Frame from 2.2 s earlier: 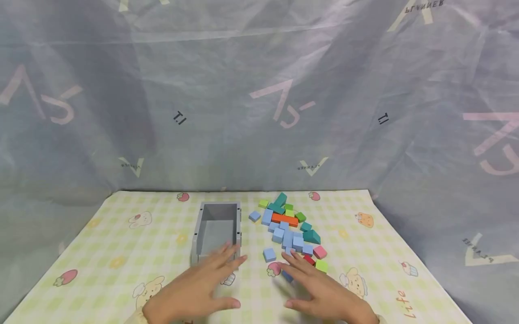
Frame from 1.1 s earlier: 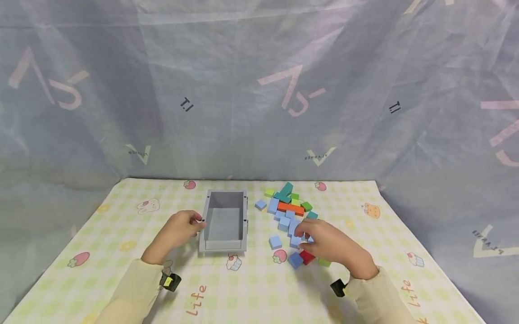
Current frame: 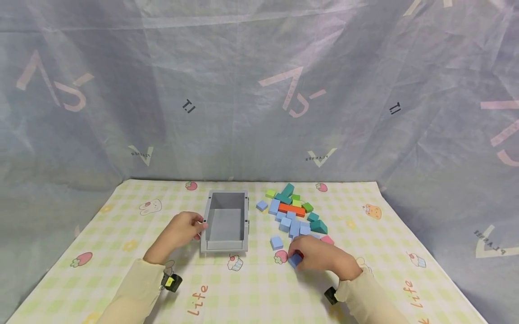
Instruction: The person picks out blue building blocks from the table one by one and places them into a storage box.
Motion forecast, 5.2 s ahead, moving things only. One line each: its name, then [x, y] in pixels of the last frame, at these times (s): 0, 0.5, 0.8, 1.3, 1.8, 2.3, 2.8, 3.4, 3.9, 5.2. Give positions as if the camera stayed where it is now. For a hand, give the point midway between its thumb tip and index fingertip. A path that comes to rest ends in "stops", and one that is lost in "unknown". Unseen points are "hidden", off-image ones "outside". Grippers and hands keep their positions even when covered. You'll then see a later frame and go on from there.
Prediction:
blue square block: [295, 259] [296, 259] [295, 253] [291, 236] [261, 216] [225, 225] [221, 227] stops
right hand: [293, 264] [294, 263] [294, 258] [289, 241] [259, 219] [222, 227] [218, 229] [217, 229] [217, 228] [296, 222]

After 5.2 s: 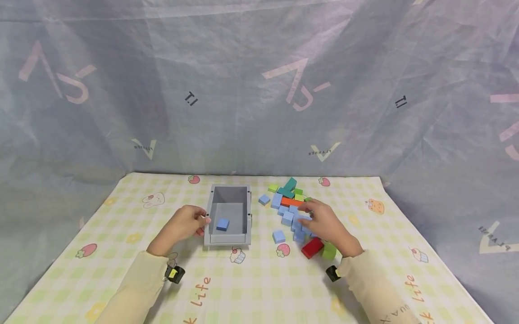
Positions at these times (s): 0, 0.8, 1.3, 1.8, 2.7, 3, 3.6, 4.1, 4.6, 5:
blue square block: hidden [307, 224] [308, 224] [309, 224] [319, 204] [302, 190] [245, 205] [237, 213] [237, 228] [237, 228]
right hand: [298, 217] [302, 228] [303, 228] [304, 228] [316, 205] [296, 193] [241, 205] [230, 214] stops

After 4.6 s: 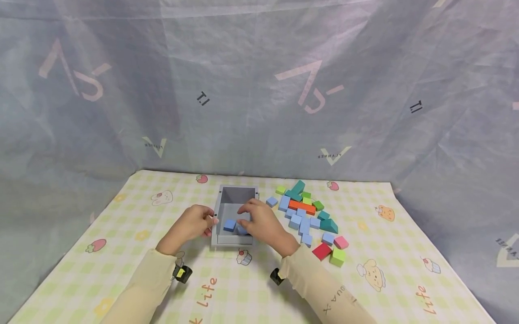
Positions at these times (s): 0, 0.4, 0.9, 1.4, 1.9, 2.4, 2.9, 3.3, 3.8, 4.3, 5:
right hand: [237, 219] [238, 219] [241, 212] [278, 201] [313, 206] [309, 227] [302, 239] [301, 240] [303, 242] [303, 243] [309, 240]

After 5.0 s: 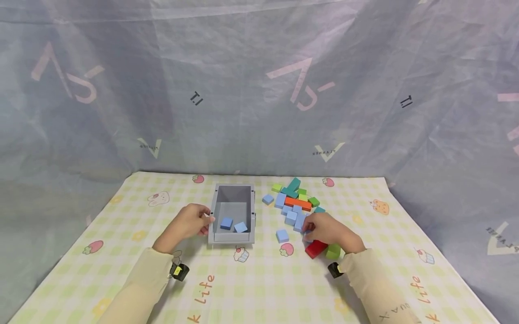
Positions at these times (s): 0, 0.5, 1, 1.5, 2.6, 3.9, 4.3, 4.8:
small blue block: [308, 231] [309, 211] [279, 196] [250, 203] [241, 217] stops
right hand: [305, 236] [303, 214] [274, 197] [245, 205] [235, 213] [284, 210] [288, 217] [288, 220]

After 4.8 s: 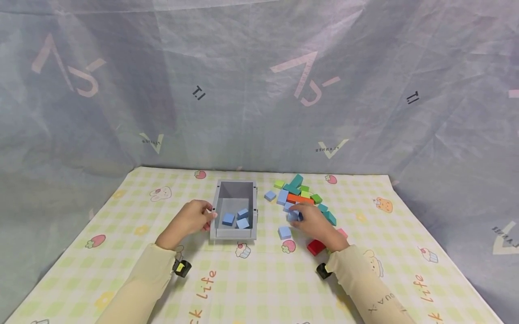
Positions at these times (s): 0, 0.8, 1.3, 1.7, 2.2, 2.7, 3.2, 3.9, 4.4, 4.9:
light blue square block: [293, 216] [294, 216] [294, 216] [297, 214] [305, 208] [299, 193] [259, 189] [227, 208] [229, 221] [229, 221]
right hand: [290, 217] [291, 218] [292, 218] [296, 215] [307, 206] [300, 191] [259, 188] [225, 205] stops

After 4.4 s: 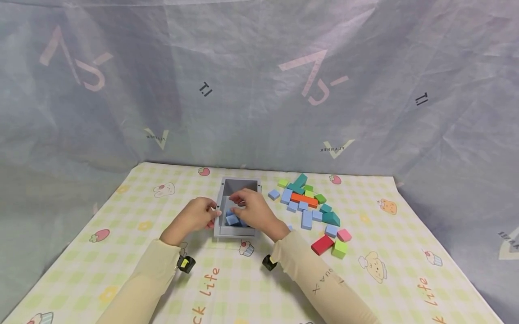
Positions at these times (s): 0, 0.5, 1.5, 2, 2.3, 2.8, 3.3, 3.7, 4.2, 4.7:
right hand: [230, 205] [228, 204] [280, 197] [299, 206] [298, 212] [298, 222] [300, 225] stops

